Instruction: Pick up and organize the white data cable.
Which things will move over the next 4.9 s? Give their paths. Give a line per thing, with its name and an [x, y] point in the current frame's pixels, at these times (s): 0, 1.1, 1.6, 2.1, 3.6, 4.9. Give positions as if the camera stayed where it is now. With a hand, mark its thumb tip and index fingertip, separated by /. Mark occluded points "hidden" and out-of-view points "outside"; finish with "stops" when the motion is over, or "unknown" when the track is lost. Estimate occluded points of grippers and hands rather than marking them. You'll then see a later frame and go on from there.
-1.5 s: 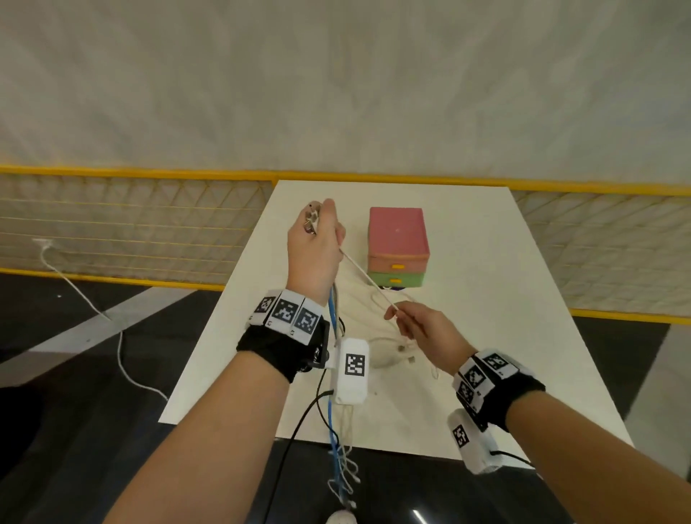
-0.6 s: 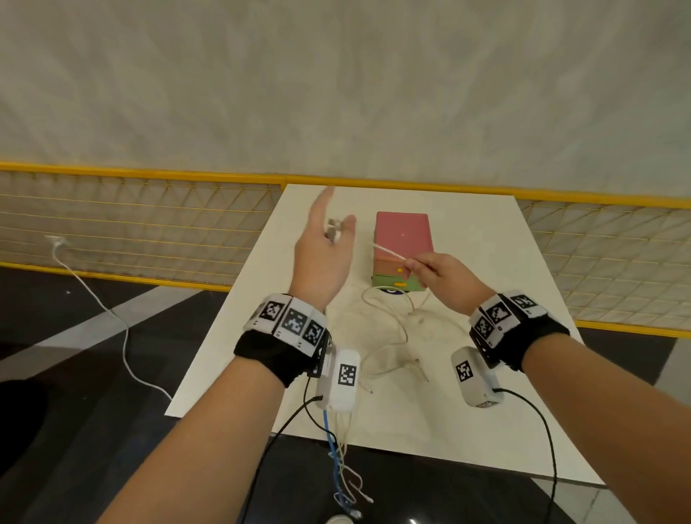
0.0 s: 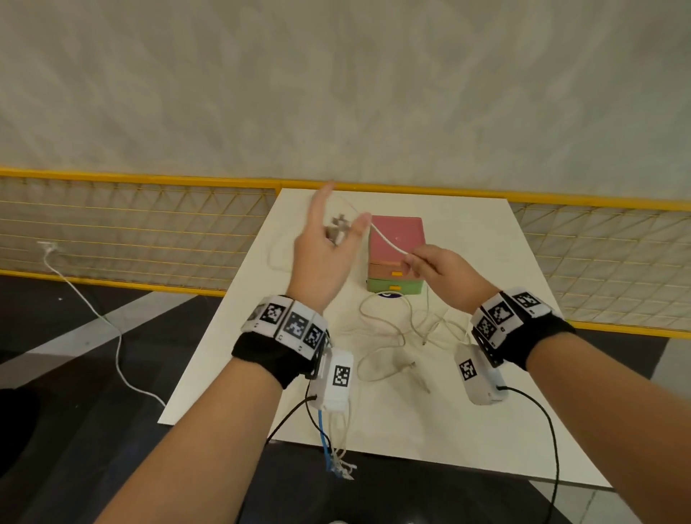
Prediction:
bundle of white, blue and black cables: [327, 423] [324, 428] [316, 348] [344, 379] [336, 348] [349, 323]
white data cable: [391, 244] [383, 210] [394, 309] outside hidden hidden
white data cable: [387, 354] [387, 354] [387, 354] [387, 354] [412, 340] [381, 294]
left hand: [369, 213]/[346, 185] [369, 217]/[337, 169] [348, 258]/[356, 219] [394, 271]/[401, 270] [342, 230]/[350, 271] [364, 212]/[378, 213]
right hand: [408, 258]/[404, 276] [419, 214]/[402, 214] [410, 315]/[413, 320] [368, 338]/[370, 324] [417, 371]/[411, 373] [386, 316]/[378, 327]

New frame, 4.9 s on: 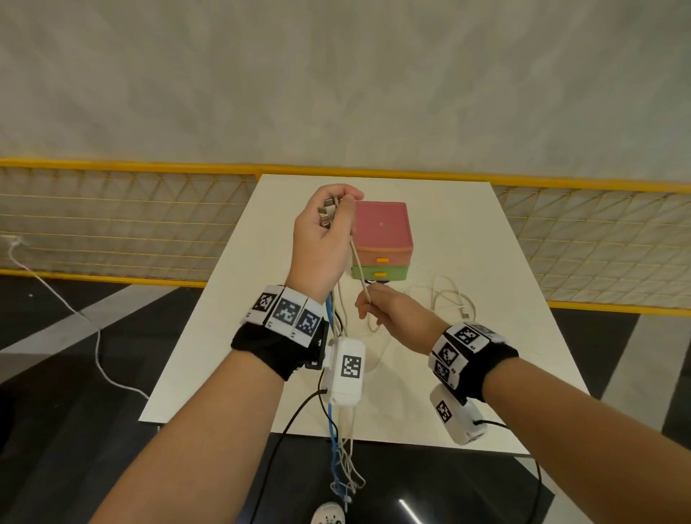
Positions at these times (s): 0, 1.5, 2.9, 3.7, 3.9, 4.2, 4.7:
bundle of white, blue and black cables: [333, 313] [304, 313] [296, 382] [329, 337] [322, 335] [323, 354] [300, 346]
white data cable: [364, 283] [407, 199] [397, 381] [394, 451] outside [356, 392] [341, 385]
left hand: [345, 196]/[359, 198] [291, 167]/[298, 191] [387, 346]/[394, 337] [372, 226]/[371, 245] [345, 201]/[344, 224] [359, 230]/[357, 249] [327, 236]/[328, 256]
right hand: [371, 304]/[363, 315] [428, 209]/[427, 226] [409, 360]/[390, 364] [323, 345]/[316, 356] [333, 373]/[330, 366] [315, 322]/[309, 326] [422, 331]/[406, 325]

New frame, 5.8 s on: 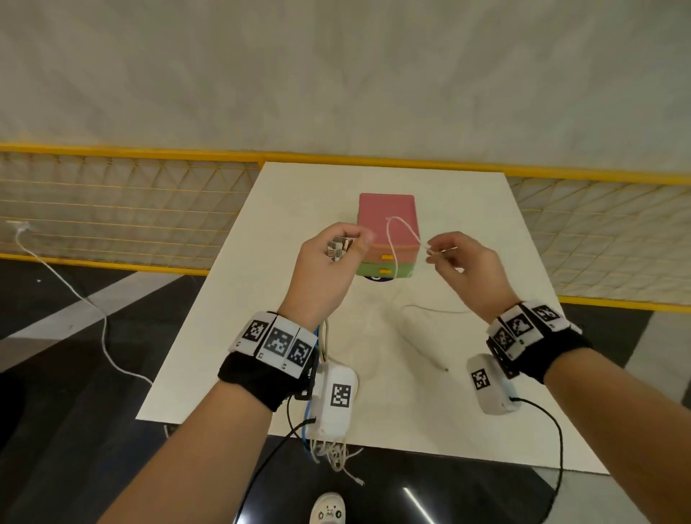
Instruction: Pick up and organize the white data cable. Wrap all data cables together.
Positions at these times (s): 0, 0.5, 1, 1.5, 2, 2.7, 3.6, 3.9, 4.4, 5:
bundle of white, blue and black cables: [324, 344] [351, 352] [339, 329] [323, 347] [286, 326] [293, 351] [359, 366] [399, 380] [383, 307] [446, 371]
white data cable: [405, 243] [441, 391] [411, 356] [441, 376] [417, 335] [419, 312] hidden hidden hidden hidden
left hand: [366, 231]/[370, 234] [445, 242]/[451, 249] [373, 170]/[372, 182] [440, 254]/[433, 237] [302, 163]/[306, 190] [333, 201]/[338, 223] [421, 224]/[412, 259] [420, 213]/[425, 204] [382, 142]/[370, 220] [391, 215]/[403, 192]
right hand: [435, 258]/[428, 248] [439, 256]/[480, 203] [404, 303]/[387, 325] [460, 254]/[464, 284] [459, 342]/[456, 360] [389, 221]/[369, 262] [358, 340]/[348, 309] [351, 289]/[368, 321] [362, 311]/[376, 337] [388, 276]/[403, 306]

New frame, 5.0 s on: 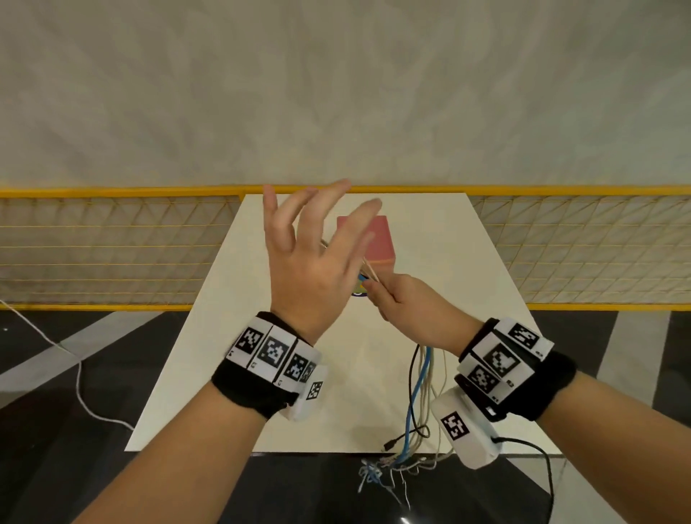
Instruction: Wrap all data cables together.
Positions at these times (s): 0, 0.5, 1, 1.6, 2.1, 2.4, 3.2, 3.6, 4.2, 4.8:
bundle of white, blue and black cables: [421, 357] [412, 335] [434, 333] [436, 312] [437, 285] [396, 234] [366, 174] [396, 230] [385, 235] [399, 306]
left hand: [362, 223]/[369, 203] [320, 198]/[329, 210] [384, 250]/[382, 250] [346, 224]/[349, 220] [387, 254]/[371, 236] [341, 172]/[337, 205] [306, 153]/[311, 193] [365, 208]/[357, 237] [378, 254]/[371, 244] [387, 255]/[382, 256]
right hand: [365, 279]/[380, 303] [376, 280]/[379, 302] [369, 274]/[379, 296] [371, 258]/[389, 280] [390, 259]/[388, 248] [397, 264]/[396, 276] [451, 239]/[446, 229] [391, 281]/[402, 208] [405, 226]/[381, 210] [391, 256]/[382, 244]

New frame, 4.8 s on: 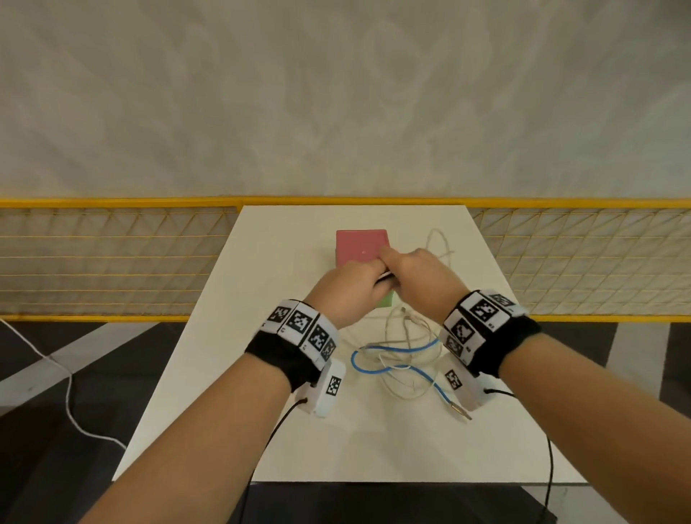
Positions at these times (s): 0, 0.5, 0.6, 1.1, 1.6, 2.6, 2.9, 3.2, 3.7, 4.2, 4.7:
bundle of white, blue and black cables: [402, 330] [401, 297] [407, 346] [419, 335] [420, 337] [422, 341] [419, 346] [423, 345] [427, 346] [421, 341] [421, 332]
left hand: [389, 277]/[384, 276] [367, 289]/[363, 286] [388, 289]/[386, 286] [406, 285]/[394, 257] [417, 267]/[410, 249] [417, 273]/[412, 261] [444, 269]/[432, 253] [434, 236]/[417, 227] [416, 223]/[439, 230] [423, 244]/[430, 271] [379, 215]/[374, 242]
right hand: [394, 276]/[384, 264] [398, 319]/[392, 251] [385, 303]/[374, 264] [401, 279]/[408, 298] [402, 278]/[407, 290] [395, 278]/[408, 297] [401, 290]/[387, 291] [406, 288]/[409, 299] [391, 288]/[398, 303] [389, 286]/[388, 277] [381, 281]/[395, 294]

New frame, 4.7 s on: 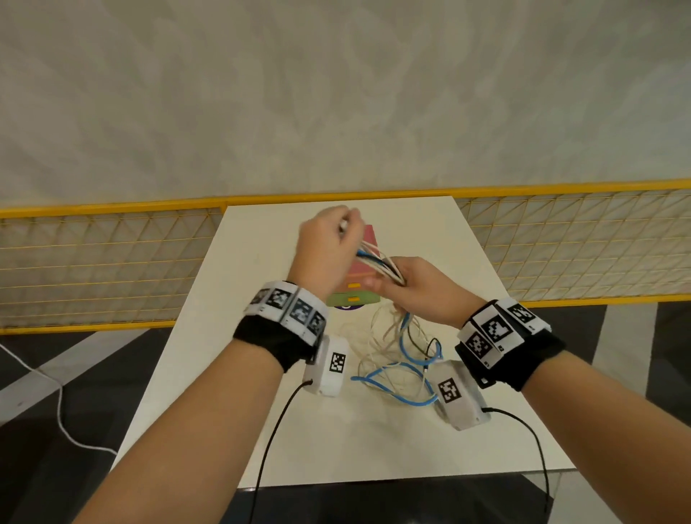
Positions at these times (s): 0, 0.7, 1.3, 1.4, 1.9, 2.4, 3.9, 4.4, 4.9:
bundle of white, blue and black cables: [405, 330] [423, 309] [357, 244] [351, 239] [301, 234] [362, 268] [328, 232] [309, 232] [344, 261]
left hand: [357, 212]/[353, 240] [352, 230]/[344, 247] [396, 235]/[365, 254] [382, 219]/[378, 251] [307, 172]/[317, 209] [382, 283]/[356, 285] [342, 185]/[343, 209] [329, 179]/[327, 207] [376, 262]/[349, 268]
right hand: [362, 279]/[378, 292] [398, 254]/[408, 270] [360, 269]/[355, 284] [354, 263]/[345, 267] [364, 291]/[369, 293] [372, 266]/[365, 262] [356, 302]/[351, 275] [329, 293]/[331, 290] [381, 237]/[367, 219]

